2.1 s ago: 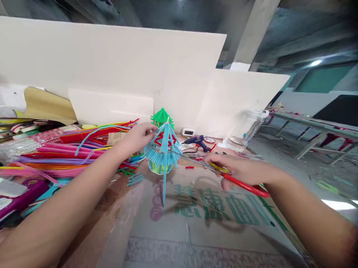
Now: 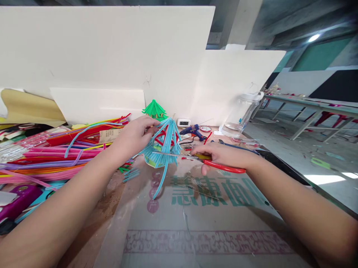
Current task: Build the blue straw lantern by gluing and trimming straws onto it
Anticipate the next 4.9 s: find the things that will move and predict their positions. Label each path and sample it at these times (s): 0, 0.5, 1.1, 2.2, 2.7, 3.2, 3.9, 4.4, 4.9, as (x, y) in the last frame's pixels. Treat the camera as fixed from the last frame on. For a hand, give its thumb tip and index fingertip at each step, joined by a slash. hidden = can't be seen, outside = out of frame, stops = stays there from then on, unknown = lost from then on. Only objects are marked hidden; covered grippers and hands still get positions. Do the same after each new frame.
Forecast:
dark blue glue gun: (191, 130) (191, 130) (191, 130) (191, 130) (191, 130) (191, 130) (191, 130) (193, 130) (198, 123)
long blue straw piece: (161, 182) (157, 169) stops
left hand: (155, 129)/(162, 130) (149, 127)/(155, 128) (151, 127)/(157, 127) (158, 138)/(156, 137) (158, 139)/(156, 137) (157, 136)/(156, 136) (155, 125)/(158, 123) stops
right hand: (199, 171)/(193, 163) (204, 176)/(192, 165) unknown

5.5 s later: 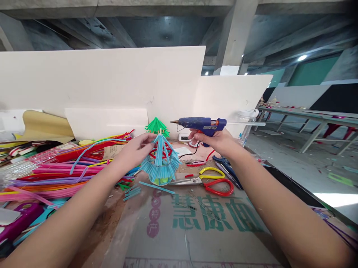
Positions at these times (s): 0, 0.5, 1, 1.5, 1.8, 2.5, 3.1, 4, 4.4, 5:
dark blue glue gun: (201, 125) (197, 136) (193, 140) (190, 143) (191, 143) (192, 142) (192, 142) (191, 144) (189, 146) (189, 150)
left hand: (157, 143)/(160, 142) (160, 142)/(152, 149) (157, 141)/(151, 149) (157, 141)/(153, 149) (157, 140)/(152, 149) (157, 140)/(153, 149) (158, 140)/(154, 149) (157, 141)/(153, 149) (157, 140)/(151, 149) (156, 140)/(150, 149)
right hand: (194, 134)/(192, 133) (195, 143)/(190, 146) (189, 149)/(184, 146) (187, 151)/(180, 146) (186, 150)/(180, 144) (186, 150)/(180, 144) (186, 149)/(181, 144) (185, 152)/(179, 144) (185, 155)/(178, 145) (188, 159)/(177, 147)

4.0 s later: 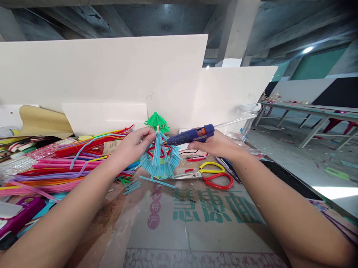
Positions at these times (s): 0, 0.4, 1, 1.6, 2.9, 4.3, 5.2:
dark blue glue gun: (192, 136) (190, 138) (192, 140) (192, 140) (190, 142) (187, 150) (189, 146)
right hand: (185, 146)/(179, 138) (185, 149)/(178, 140) (188, 153)/(177, 142) (187, 152)/(180, 143) (186, 156)/(179, 147) (184, 163)/(180, 156) (187, 159)/(177, 148)

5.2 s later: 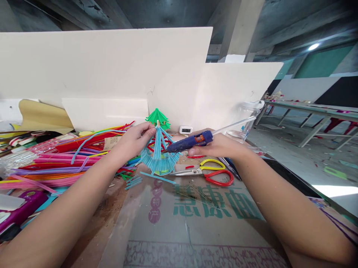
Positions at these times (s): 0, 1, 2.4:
right hand: (189, 155)/(179, 144) (188, 157)/(178, 148) (188, 152)/(186, 146)

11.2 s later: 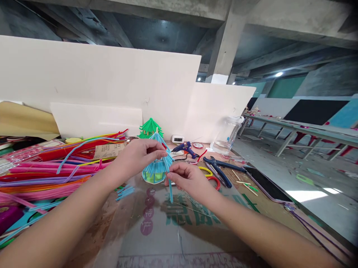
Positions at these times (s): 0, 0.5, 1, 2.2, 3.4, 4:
long blue straw piece: (169, 181) (172, 170) (174, 172) (171, 171) (165, 170) (164, 169)
left hand: (168, 151)/(163, 157) (155, 143)/(155, 149) (159, 144)/(158, 149) (162, 149)/(159, 153) stops
right hand: (166, 175)/(168, 175) (168, 161)/(169, 167) (170, 164)/(174, 171) (170, 165)/(173, 172) (164, 170)/(168, 182) (161, 170)/(162, 177)

